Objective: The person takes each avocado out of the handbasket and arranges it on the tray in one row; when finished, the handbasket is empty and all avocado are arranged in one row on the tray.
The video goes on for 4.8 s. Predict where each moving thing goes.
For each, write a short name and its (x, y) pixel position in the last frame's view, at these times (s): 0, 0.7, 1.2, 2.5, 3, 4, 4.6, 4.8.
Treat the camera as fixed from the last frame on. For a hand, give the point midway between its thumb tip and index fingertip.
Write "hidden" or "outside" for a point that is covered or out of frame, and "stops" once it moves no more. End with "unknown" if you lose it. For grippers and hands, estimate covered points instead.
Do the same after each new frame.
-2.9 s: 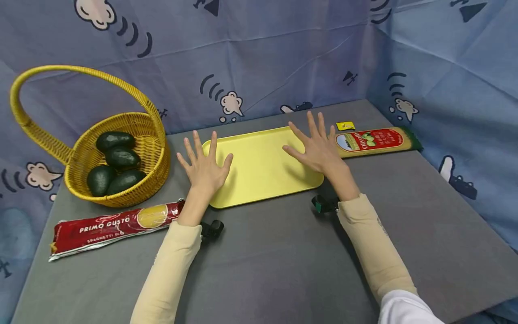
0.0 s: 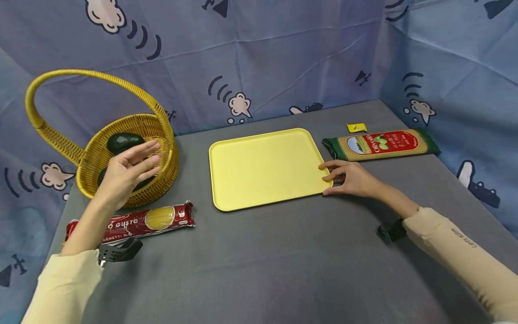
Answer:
left hand: (167, 149) (144, 157) (142, 156) (142, 155) (141, 156) (136, 146) (141, 146) (146, 147)
right hand: (331, 187) (331, 187) (329, 182) (321, 177) stops

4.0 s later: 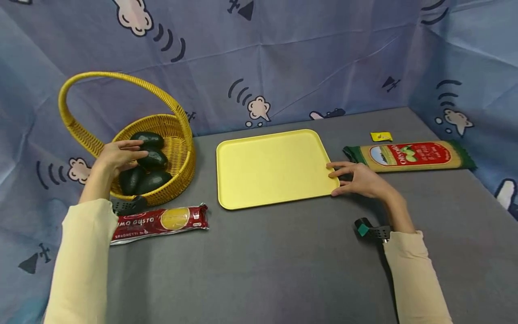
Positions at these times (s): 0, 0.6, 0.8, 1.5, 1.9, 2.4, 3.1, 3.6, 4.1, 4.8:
dark green avocado: (154, 160) (154, 160) (154, 160) (159, 157) (170, 154) (173, 153) stops
left hand: (156, 146) (161, 146) (165, 148) (165, 147) (172, 148) (177, 142) (191, 141) stops

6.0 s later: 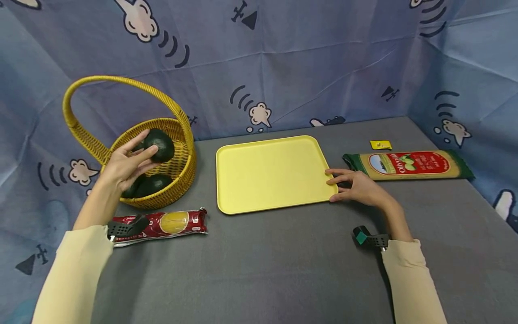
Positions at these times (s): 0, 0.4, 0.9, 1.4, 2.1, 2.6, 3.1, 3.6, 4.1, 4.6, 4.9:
dark green avocado: (159, 146) (163, 153) (221, 158) (259, 153) (274, 148) (279, 145) (289, 143) (289, 141) (292, 139) (294, 138) (297, 138)
left hand: (161, 138) (167, 147) (224, 151) (267, 146) (284, 140) (290, 138) (297, 139) (296, 139) (297, 138) (299, 138) (302, 137)
right hand: (336, 192) (331, 191) (326, 187) (327, 190) stops

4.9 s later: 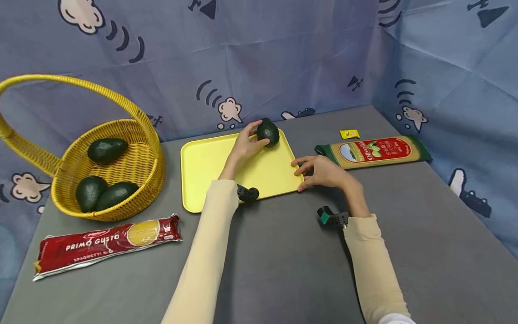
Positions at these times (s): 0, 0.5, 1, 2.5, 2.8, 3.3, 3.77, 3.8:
left hand: (274, 131) (274, 130) (279, 130) (278, 130) (278, 129) (271, 128) (261, 134) (258, 136)

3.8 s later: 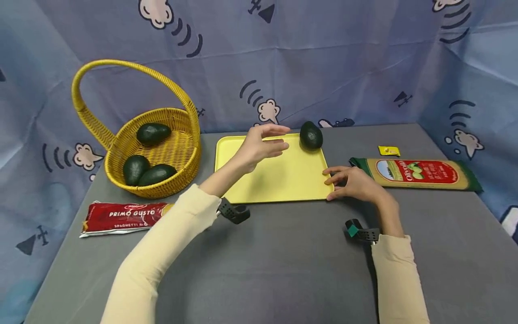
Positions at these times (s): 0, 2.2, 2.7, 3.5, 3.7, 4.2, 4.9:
dark green avocado: (154, 134) (154, 134) (159, 137) (184, 136) stops
left hand: (296, 139) (157, 117) (163, 131) (192, 127) stops

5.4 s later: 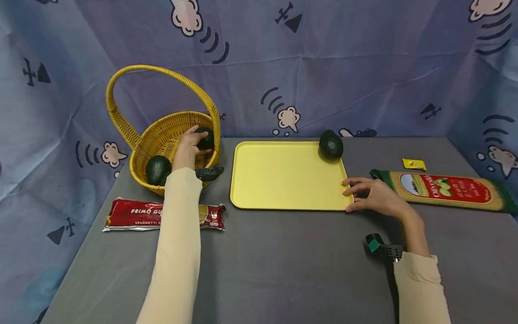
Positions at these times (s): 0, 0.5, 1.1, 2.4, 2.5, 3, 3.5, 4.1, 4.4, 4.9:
dark green avocado: (205, 139) (205, 139) (201, 134) (195, 131) (193, 133) (190, 132) (223, 150) (260, 157) (271, 155) (283, 147)
left hand: (216, 129) (213, 131) (208, 126) (204, 124) (203, 125) (198, 126) (229, 142) (266, 151) (279, 148) (293, 140)

